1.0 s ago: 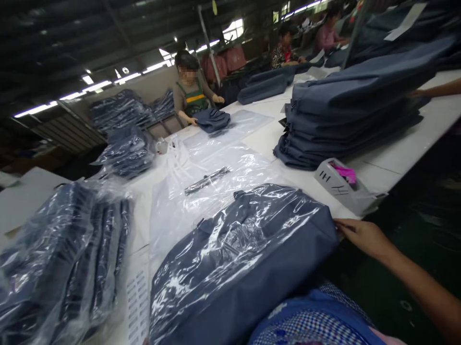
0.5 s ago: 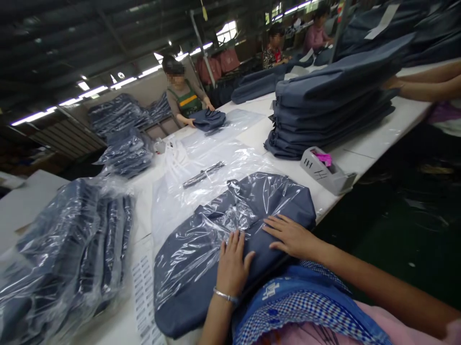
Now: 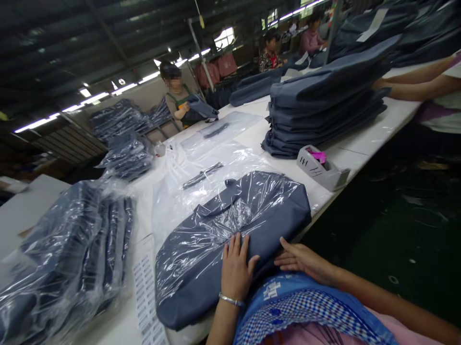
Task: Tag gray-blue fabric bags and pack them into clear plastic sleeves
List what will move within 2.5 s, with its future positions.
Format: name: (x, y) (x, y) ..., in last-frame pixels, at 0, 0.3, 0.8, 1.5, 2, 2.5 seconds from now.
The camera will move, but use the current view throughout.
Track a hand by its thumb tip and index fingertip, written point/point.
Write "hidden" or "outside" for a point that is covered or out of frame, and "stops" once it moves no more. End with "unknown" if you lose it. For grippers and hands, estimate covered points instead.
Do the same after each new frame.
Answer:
gray-blue fabric bag: (230, 244) (230, 243) (224, 193) (211, 187) (214, 191) (217, 195)
clear plastic sleeve: (225, 225) (223, 223) (218, 197) (211, 190) (216, 193) (217, 195)
left hand: (253, 255)/(248, 235) (261, 265)/(249, 233) (204, 213)/(202, 199) (191, 201)/(187, 192) (196, 206)/(192, 194) (200, 213)/(197, 197)
right hand: (279, 237)/(275, 255) (269, 238)/(263, 243) (240, 222)/(236, 216) (241, 174)/(241, 177) (252, 185)/(251, 185) (259, 153)/(256, 153)

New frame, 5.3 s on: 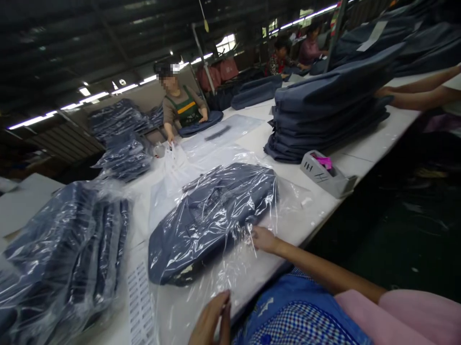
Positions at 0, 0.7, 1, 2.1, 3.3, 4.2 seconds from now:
clear plastic sleeve: (220, 240) (216, 230) (216, 230) (222, 239) (227, 236) (230, 236)
right hand: (246, 240)/(244, 236) (244, 207)/(235, 208) (244, 211)/(240, 212) (264, 222)/(257, 215) (296, 213)/(283, 207) (256, 195)/(246, 185)

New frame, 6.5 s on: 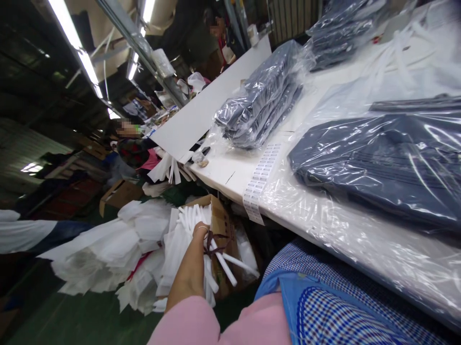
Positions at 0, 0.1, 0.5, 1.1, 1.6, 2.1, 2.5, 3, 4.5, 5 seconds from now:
gray-blue fabric bag: (393, 168) (393, 168) (393, 168) (393, 168) (393, 168) (393, 168) (393, 168) (399, 173) (438, 177) (429, 175)
clear plastic sleeve: (382, 187) (382, 187) (382, 187) (427, 210) (400, 200) (417, 199) (421, 201) (423, 202) (396, 209) (390, 209)
white foam strip: (196, 220) (192, 216) (161, 198) (391, 192) outside (419, 215) (401, 204) hidden hidden hidden
left hand: (209, 221)/(205, 220) (203, 215)/(198, 214) (159, 183)/(159, 185) (314, 211)/(319, 197) (391, 233)/(407, 232) (394, 218)/(439, 221) (390, 209)/(405, 205) (379, 207)/(383, 207) (358, 237)/(389, 239) (356, 182)/(370, 163)

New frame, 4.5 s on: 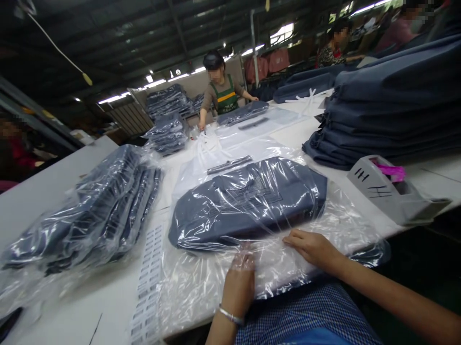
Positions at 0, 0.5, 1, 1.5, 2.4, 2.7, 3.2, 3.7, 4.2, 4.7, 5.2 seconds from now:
gray-blue fabric bag: (249, 204) (246, 205) (241, 204) (240, 205) (236, 204) (237, 205) (242, 205) (250, 201) (261, 198) stops
clear plastic sleeve: (256, 225) (254, 229) (249, 227) (245, 231) (238, 227) (240, 226) (250, 221) (255, 209) (263, 204) (269, 202) (269, 203)
left hand: (252, 273)/(261, 257) (225, 230)/(222, 214) (215, 244)/(203, 223) (212, 249)/(203, 228) (210, 249)/(203, 227) (209, 249)/(202, 228) (210, 250)/(203, 230) (202, 250)/(200, 231) (184, 268)/(190, 256) (188, 225)/(182, 232) (180, 219)/(175, 222)
right hand: (292, 244)/(284, 243) (296, 243)/(289, 241) (292, 211)/(288, 190) (311, 219)/(302, 196) (337, 274)/(324, 269) (332, 279)/(320, 268) (300, 225)/(290, 223) (271, 203)/(274, 204) stops

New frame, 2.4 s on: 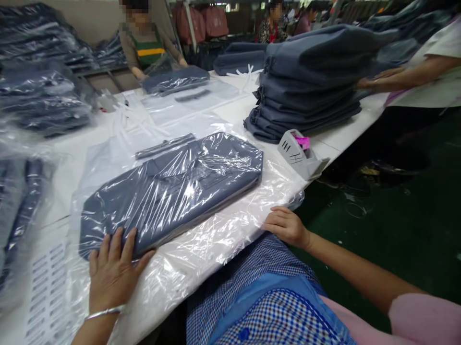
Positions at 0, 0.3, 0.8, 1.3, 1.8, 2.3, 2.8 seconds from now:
gray-blue fabric bag: (176, 192) (178, 193) (185, 191) (193, 185) (203, 179) stops
clear plastic sleeve: (187, 216) (189, 214) (194, 208) (198, 192) (205, 186) (213, 182) (212, 182)
left hand: (150, 250)/(134, 229) (149, 251)/(134, 231) (151, 252)/(136, 232) (138, 256)/(131, 235) (106, 291)/(115, 272) (110, 232)/(103, 244) (92, 228)/(85, 234)
right hand: (271, 230)/(263, 230) (268, 235)/(260, 230) (242, 199)/(234, 199) (218, 183)/(221, 183) stops

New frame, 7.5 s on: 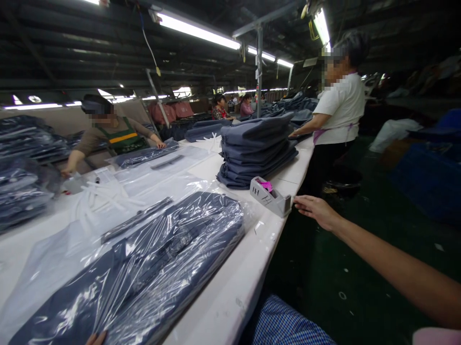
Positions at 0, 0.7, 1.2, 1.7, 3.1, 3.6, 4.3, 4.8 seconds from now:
gray-blue fabric bag: hidden hidden (150, 289) (151, 285) hidden hidden (173, 259) (173, 259)
clear plastic sleeve: hidden hidden (153, 291) (151, 286) hidden hidden (176, 262) (166, 266)
piece of clear tape: (290, 199) (283, 209) (211, 229) (205, 226) hidden hidden hidden hidden
piece of clear tape: hidden hidden hidden hidden (286, 186) (291, 210) (233, 263) (84, 343)
right hand: (297, 199)/(294, 200) (288, 217)/(284, 219) (214, 232)/(218, 227) (211, 232)/(211, 221) (291, 188)/(289, 188) (294, 210)/(294, 211) (236, 263)/(234, 264) outside/(101, 339)

